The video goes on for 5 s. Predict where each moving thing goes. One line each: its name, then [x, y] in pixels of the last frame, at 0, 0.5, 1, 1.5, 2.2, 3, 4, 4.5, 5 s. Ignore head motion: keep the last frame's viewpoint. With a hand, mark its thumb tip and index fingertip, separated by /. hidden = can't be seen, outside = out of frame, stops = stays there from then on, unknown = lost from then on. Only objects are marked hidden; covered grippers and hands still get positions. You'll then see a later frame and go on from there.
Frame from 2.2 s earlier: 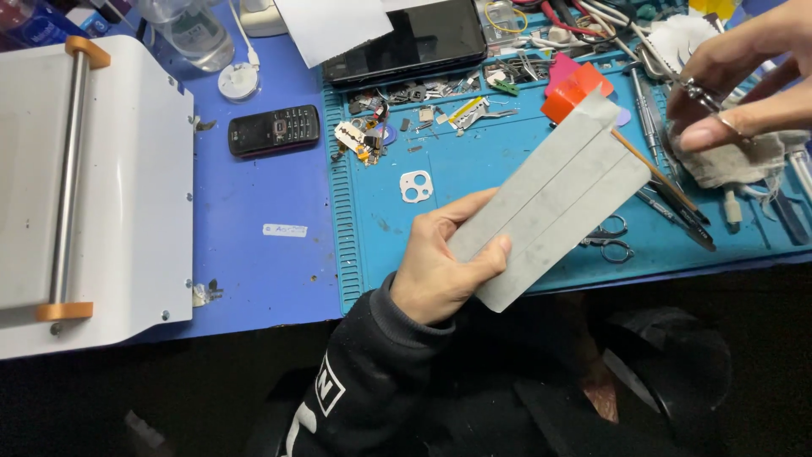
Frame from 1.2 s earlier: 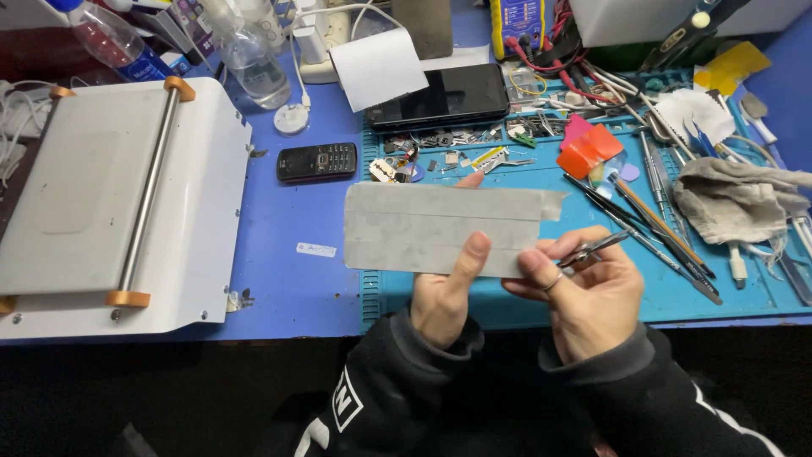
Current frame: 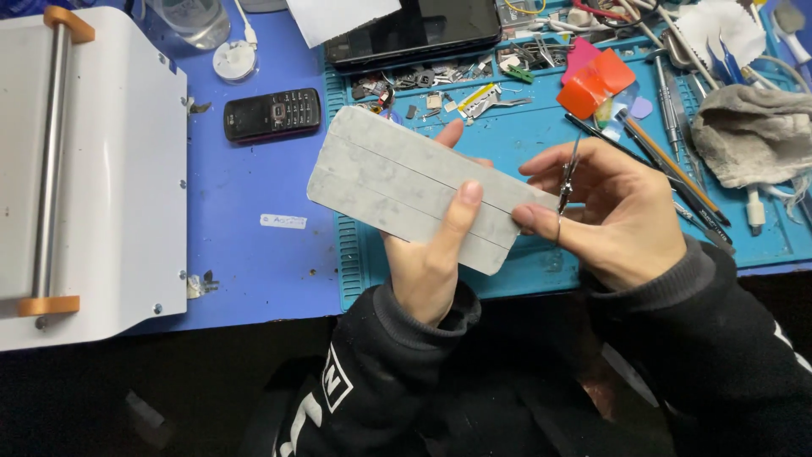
phone covered in gray tape: [419, 189] [411, 182] [409, 198] [412, 198] [407, 196] [424, 195] [493, 238] [498, 232] [498, 232]
small silver folding scissors: [566, 188] [594, 263] [531, 228] [539, 221] [549, 214] [601, 192] [591, 202] [568, 208] [540, 232]
small scrap of tape: [543, 203] [542, 185] [545, 185] [549, 182] [551, 175] [602, 156] [572, 178] [544, 226] [546, 227]
left hand: [473, 187]/[448, 134] [486, 188]/[479, 161] [491, 198]/[477, 168] [495, 201]/[486, 171] [493, 198]/[484, 170] [505, 203]/[508, 173] [339, 226]/[244, 170] [448, 236]/[424, 168] [544, 242]/[525, 179]
right hand: [525, 218]/[534, 167] [548, 299]/[562, 225] [503, 281]/[525, 249] [509, 271]/[531, 231] [532, 261]/[543, 215] [572, 243]/[585, 192] [562, 224]/[550, 191] [564, 230]/[557, 176] [544, 259]/[532, 161]

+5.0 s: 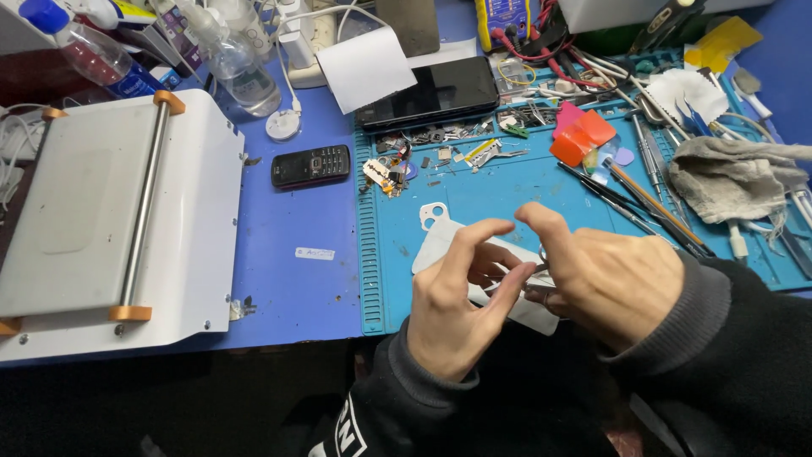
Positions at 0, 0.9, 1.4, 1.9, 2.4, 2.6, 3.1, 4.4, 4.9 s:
small silver folding scissors: [533, 270] [589, 226] [612, 186] [562, 201] [568, 198] [560, 217] stops
left hand: [536, 278]/[514, 225] [484, 250]/[485, 221] [506, 273]/[508, 240] [522, 268]/[524, 261] [521, 273]/[524, 259] [535, 278]/[540, 260] [568, 331]/[539, 323] unknown
right hand: [544, 299]/[526, 212] [584, 264]/[626, 174] [612, 231]/[632, 172] [573, 206]/[578, 170] [588, 212]/[596, 198] [566, 286]/[549, 259] [585, 346]/[565, 330] outside [703, 414]/[702, 421]

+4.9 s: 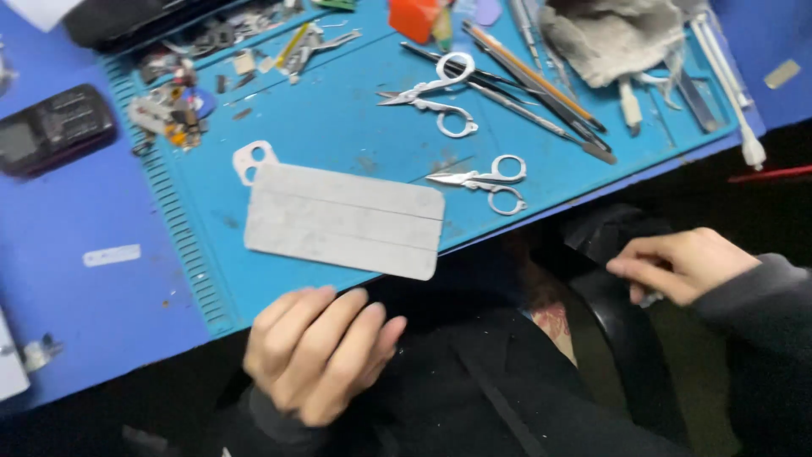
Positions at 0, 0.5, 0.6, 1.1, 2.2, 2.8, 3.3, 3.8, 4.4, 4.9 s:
phone covered in gray tape: [344, 221] [360, 233] [358, 233] [370, 225] [283, 227] [313, 229] [332, 248] [336, 240] [334, 236] [331, 221]
gray cloth rag: [612, 32] [612, 32] [612, 32] [612, 32] [612, 32] [626, 53] outside outside stops
metal scalpel: [543, 32] [543, 32] [543, 32] [543, 32] [543, 32] [543, 32] [543, 32] [543, 32] [556, 7] [554, 25]
left hand: [383, 303]/[369, 302] [321, 301]/[327, 276] [322, 302]/[326, 278] [332, 306]/[332, 284] [249, 206]/[347, 183] [298, 203]/[352, 174] [321, 225]/[353, 199] [321, 220]/[339, 186] [314, 213]/[325, 171] [324, 204]/[319, 169]
right hand: [625, 269]/[625, 274] [386, 259]/[387, 176] [384, 263]/[381, 176] [394, 258]/[409, 173] [529, 159]/[517, 137] [645, 50]/[658, 5] [616, 76]/[585, 46] [608, 86]/[577, 72] [620, 78]/[565, 74] [581, 49]/[573, 22]

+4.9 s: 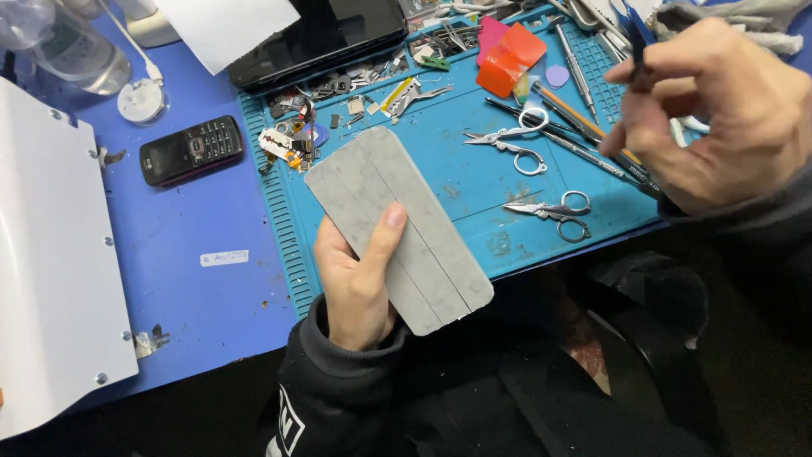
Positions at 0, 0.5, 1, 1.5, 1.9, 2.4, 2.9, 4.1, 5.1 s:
phone covered in gray tape: [398, 230] [418, 230] [398, 251] [387, 256] [386, 257] [392, 267] [391, 262] [396, 263] [400, 272]
metal scalpel: [638, 63] [490, 170] [463, 185] [463, 191] [457, 148] [443, 150] [450, 152] [457, 158] [470, 155]
left hand: [395, 214]/[387, 182] [415, 212]/[398, 170] [377, 187]/[374, 177] [384, 209]/[387, 186] [382, 211]/[379, 174] [377, 214]/[398, 190] [379, 209]/[401, 182] [389, 218]/[409, 186] [393, 225]/[408, 190]
right hand: [648, 85]/[643, 62] [459, 214]/[460, 201] [434, 228]/[436, 216] [444, 215]/[436, 201] [473, 158]/[461, 137] [460, 152]/[453, 139] [463, 144]/[459, 138] [471, 145]/[465, 144] [497, 140]/[478, 134]

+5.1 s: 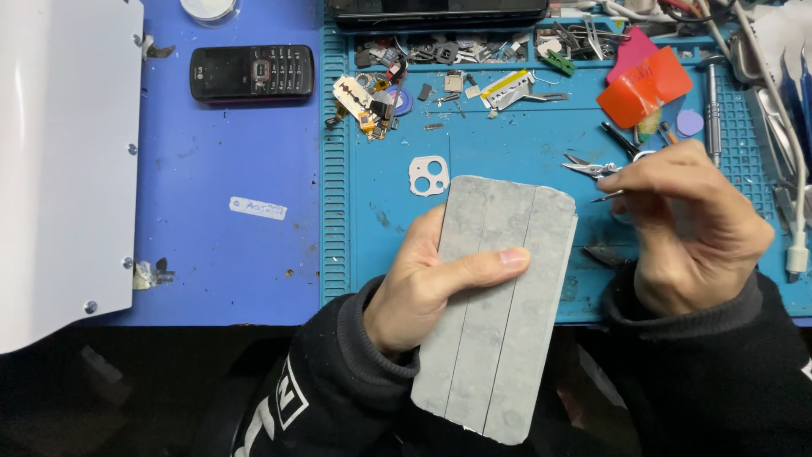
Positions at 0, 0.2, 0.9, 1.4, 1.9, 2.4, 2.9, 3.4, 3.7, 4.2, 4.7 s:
phone covered in gray tape: [495, 308] [496, 309] [493, 308] [493, 308] [478, 289] [496, 306] [487, 307] [491, 306] [487, 305] [486, 295] [488, 291]
metal scalpel: [610, 196] [599, 202] [609, 204] [591, 218] [616, 179] [591, 218] [583, 230] [576, 243] [564, 261] [620, 225] [556, 276]
left hand: [508, 257]/[527, 215] [510, 258]/[529, 217] [507, 257]/[527, 216] [514, 261]/[531, 208] [495, 246]/[501, 187] [516, 258]/[524, 199] [508, 253]/[516, 199] [511, 257]/[518, 201] [507, 256]/[518, 198] [499, 242]/[509, 195] [507, 241]/[518, 192]
right hand: [644, 186]/[631, 176] [629, 189]/[619, 188] [631, 194]/[619, 196] [611, 198]/[601, 201] [642, 199]/[612, 190] [619, 193]/[618, 193] [603, 227]/[576, 229] [595, 213]/[591, 220] [581, 231]/[572, 238] [620, 205]/[614, 209] [566, 248]/[556, 256]

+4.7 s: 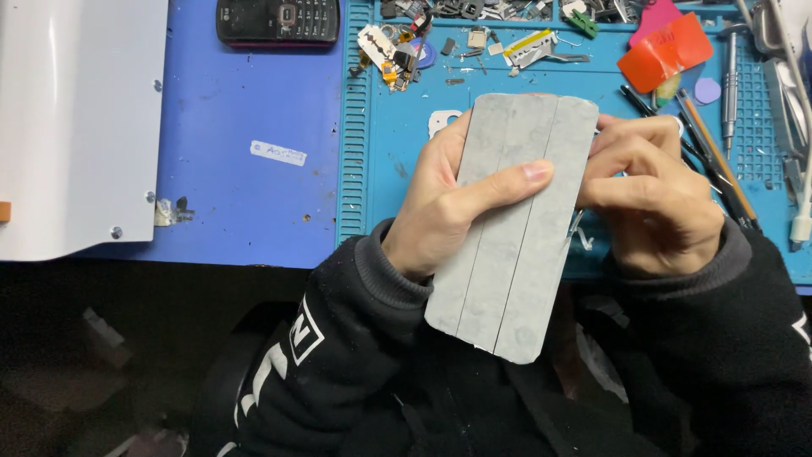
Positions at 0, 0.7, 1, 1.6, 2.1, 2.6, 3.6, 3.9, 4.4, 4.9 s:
phone covered in gray tape: [511, 227] [509, 227] [508, 226] [505, 210] [508, 216] [495, 188] [529, 138] [531, 147] [542, 155] [519, 113]
metal scalpel: [577, 220] [586, 223] [578, 226] [620, 204] [572, 232] [719, 130] [655, 103] [617, 148] [598, 191] [624, 162]
left hand: [536, 173]/[547, 131] [531, 173]/[541, 132] [534, 174]/[540, 133] [524, 161]/[525, 116] [531, 166]/[531, 124] [515, 141]/[517, 104] [517, 151]/[535, 110] [512, 154]/[537, 112] [518, 164]/[547, 130] [502, 138]/[529, 98]
right hand: [588, 195]/[580, 196] [594, 191]/[594, 194] [591, 202]/[581, 201] [625, 166]/[630, 172] [585, 202]/[578, 200] [642, 151]/[637, 130] [673, 118]/[636, 82] [637, 139]/[646, 122] [611, 165]/[627, 161] [631, 157]/[632, 155]

